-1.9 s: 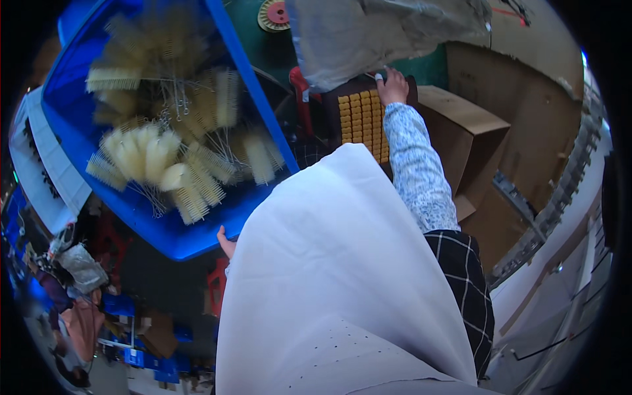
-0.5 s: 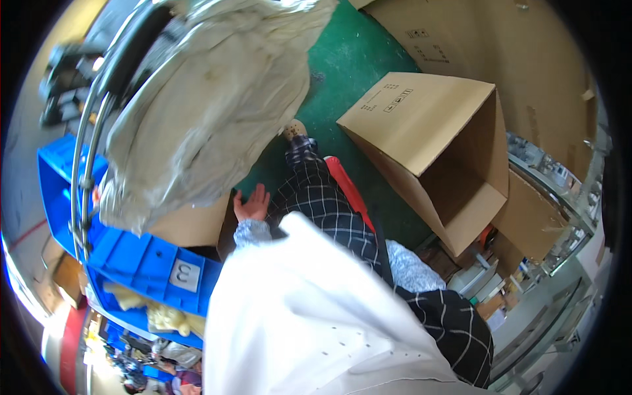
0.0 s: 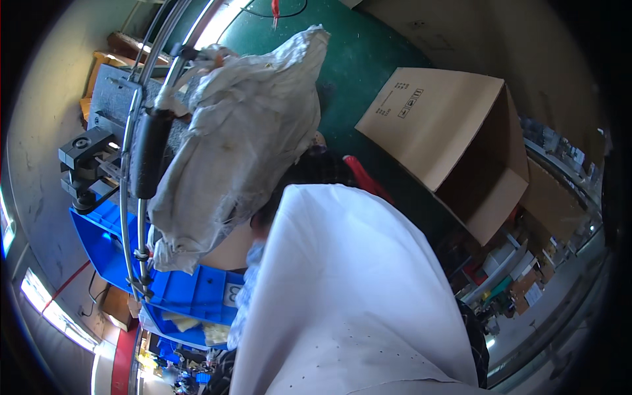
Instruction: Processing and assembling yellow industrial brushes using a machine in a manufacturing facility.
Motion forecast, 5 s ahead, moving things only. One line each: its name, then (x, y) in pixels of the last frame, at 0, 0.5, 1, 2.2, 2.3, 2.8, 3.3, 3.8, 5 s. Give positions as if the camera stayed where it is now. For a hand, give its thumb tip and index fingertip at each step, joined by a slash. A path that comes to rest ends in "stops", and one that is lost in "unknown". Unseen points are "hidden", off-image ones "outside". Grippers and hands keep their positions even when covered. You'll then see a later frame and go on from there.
white woven sack: (237, 148) (237, 148) (239, 155) (276, 265) (263, 244) (244, 189) (243, 226) (243, 198) (243, 198)
left hand: (258, 202)/(261, 201) (239, 155)/(240, 154) (214, 222)/(214, 222) (284, 315)/(263, 325) (272, 298)/(250, 315) (268, 312)/(261, 298) (274, 296)/(262, 285) (215, 314)/(210, 319) (201, 348)/(199, 342)
right hand: (389, 190)/(401, 187) (382, 159)/(394, 157) (385, 138)/(393, 135) (398, 168)/(401, 156) (388, 173)/(391, 164) (378, 175)/(380, 163) (406, 162)/(392, 158) outside (269, 13)/(277, 12)

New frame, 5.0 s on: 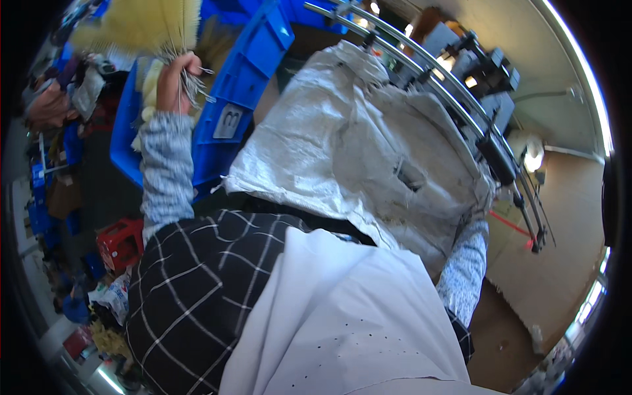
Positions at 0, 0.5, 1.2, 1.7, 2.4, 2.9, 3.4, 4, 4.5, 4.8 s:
bunch of yellow brushes: (153, 35) (313, 113) (326, 114) (344, 119) (332, 114) (329, 118) (326, 122) (350, 126) (357, 118) (344, 95)
bunch of yellow brushes: (161, 85) (161, 85) (161, 85) (166, 91) (112, 90) (317, 74) hidden hidden hidden hidden
bunch of yellow brushes: hidden (159, 132) (159, 132) (159, 132) (159, 132) (159, 132) (159, 132) (179, 100) (163, 126) (137, 126)
left hand: (193, 56)/(201, 55) (356, 146)/(360, 137) (236, 157)/(251, 138) (150, 123)/(139, 115) (115, 118)/(113, 120) (331, 150)/(336, 140) (327, 212)/(345, 196) (185, 99)/(178, 81) (158, 106)/(153, 95) (133, 108)/(132, 99)
right hand: (483, 197)/(480, 199) (491, 213)/(491, 215) (344, 171)/(362, 137) (363, 171)/(371, 149) (375, 163)/(383, 138) (337, 145)/(337, 89) (339, 158)/(372, 111) (345, 187)/(362, 150) (364, 153)/(361, 142) (361, 136)/(357, 124)

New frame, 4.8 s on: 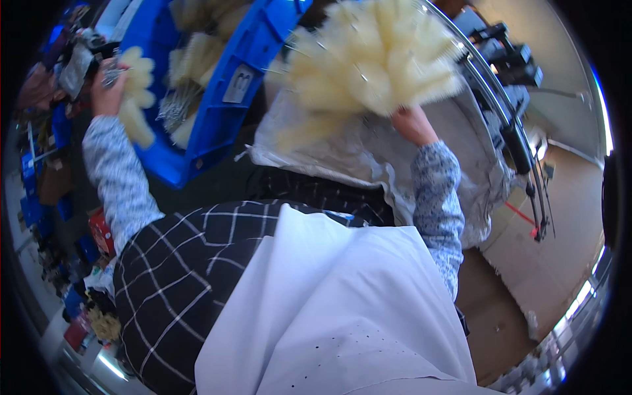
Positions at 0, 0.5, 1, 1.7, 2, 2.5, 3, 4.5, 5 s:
blue plastic crate labelled 3: (202, 84) (202, 84) (202, 84) (202, 84) (191, 67) (181, 80) (398, 6) stops
bunch of yellow brushes: (365, 64) (373, 52) (334, 93) (333, 80) (333, 87) (345, 89) (340, 93) (366, 51) (331, 97)
bunch of yellow brushes: (130, 94) (286, 107) hidden hidden hidden hidden hidden hidden hidden
bunch of yellow brushes: (193, 74) (193, 74) (193, 74) (193, 74) (193, 74) (193, 74) (193, 74) (225, 118) hidden
left hand: (126, 74)/(124, 65) (373, 140)/(378, 133) (372, 156)/(385, 136) (314, 217)/(336, 187) (229, 91)/(218, 74) (251, 117)/(242, 97) (203, 121)/(174, 94) (308, 188)/(331, 131) (379, 152)/(368, 116)
right hand: (386, 110)/(382, 97) (378, 89)/(377, 77) (385, 141)/(400, 89) (357, 141)/(389, 97) (361, 143)/(385, 103) (365, 143)/(376, 111) (368, 144)/(379, 118) (378, 83)/(382, 74) (349, 165)/(383, 100)

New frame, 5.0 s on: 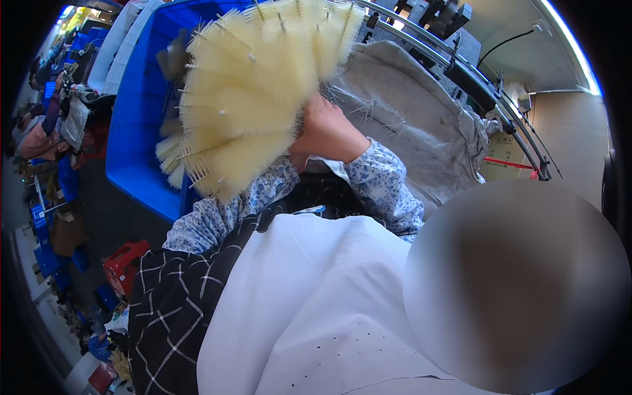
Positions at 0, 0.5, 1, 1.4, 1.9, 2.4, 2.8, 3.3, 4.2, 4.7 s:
bunch of yellow brushes: (262, 94) (254, 100) (265, 98) (275, 86) (267, 100) (269, 86) stops
left hand: (328, 134)/(311, 106) (312, 193)/(304, 185) (265, 119)/(340, 82) (330, 79)/(336, 56) (302, 90)/(306, 63) (297, 79)/(314, 54) (304, 75)/(318, 51) (273, 84)/(281, 56) (287, 35)/(306, 17) (311, 25)/(324, 20)
right hand: (294, 148)/(307, 82) (301, 118)/(307, 69) (307, 125)/(309, 81) (311, 145)/(321, 89) (463, 139)/(457, 138) (458, 161)/(456, 161) (466, 170)/(465, 170) (459, 133)/(461, 131) (367, 130)/(361, 104) (310, 52)/(322, 26)

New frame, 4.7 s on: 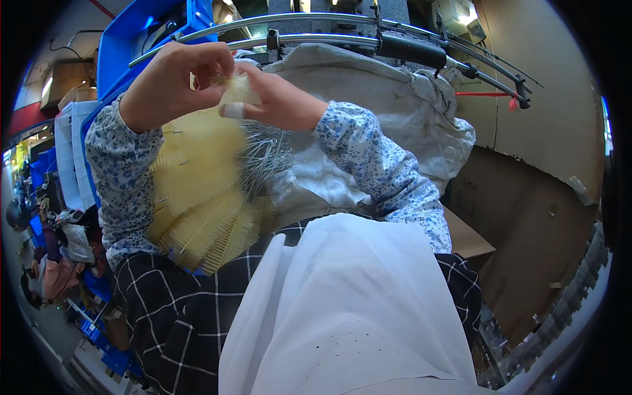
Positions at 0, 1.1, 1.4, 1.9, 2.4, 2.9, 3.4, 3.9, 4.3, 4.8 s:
yellow wire-stem brush: (237, 91) (401, 10) (398, 8) (392, 6) (393, 5) (392, 3) (404, 6) (373, 2) outside (388, 4)
yellow wire-stem brush: hidden hidden (209, 97) (221, 94) (226, 99) (236, 103) (211, 102) (207, 101) (225, 104) (235, 101)
sliding carriage with black grip: (412, 51) (412, 51) (412, 51) (412, 51) (412, 51) (412, 51) (411, 56) (381, 50) (324, 44) (392, 52)
left hand: (212, 89)/(220, 77) (199, 125)/(189, 106) (178, 105)/(186, 85) (191, 105)/(198, 80) (202, 108)/(211, 82) (215, 114)/(224, 87) (165, 115)/(174, 84) (161, 117)/(172, 82) (181, 119)/(206, 71) (189, 117)/(210, 76)
right hand: (228, 113)/(226, 74) (420, 26)/(411, 12) unknown

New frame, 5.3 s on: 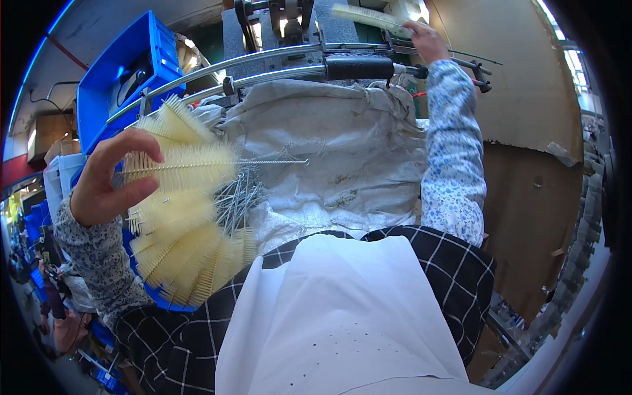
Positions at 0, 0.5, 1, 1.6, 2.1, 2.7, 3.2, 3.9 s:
yellow wire-stem brush: (367, 18) (443, 71) (336, 177) stops
yellow wire-stem brush: (186, 166) (193, 169) (188, 171) (339, 25) (333, 22) (334, 17) (333, 16) (265, 23)
yellow wire-stem brush: hidden hidden hidden hidden (165, 158) (157, 169) (154, 160) (171, 160)
sliding carriage with black grip: (359, 68) (359, 68) (359, 68) (359, 68) (359, 68) (359, 68) (347, 66) (268, 75)
left hand: (149, 187)/(156, 153) (147, 185)/(155, 147) (141, 193)/(143, 165) (179, 179)/(177, 151) (158, 169)/(160, 156) (134, 189)/(136, 158) (122, 182)/(126, 146) (141, 177)/(149, 143)
right hand: (410, 29)/(404, 26) (451, 113)/(434, 116) (393, 140)/(390, 120) (364, 36)/(357, 23) (355, 27)/(347, 18) (353, 21)/(352, 9) (367, 29)/(371, 16) (305, 28)/(304, 18)

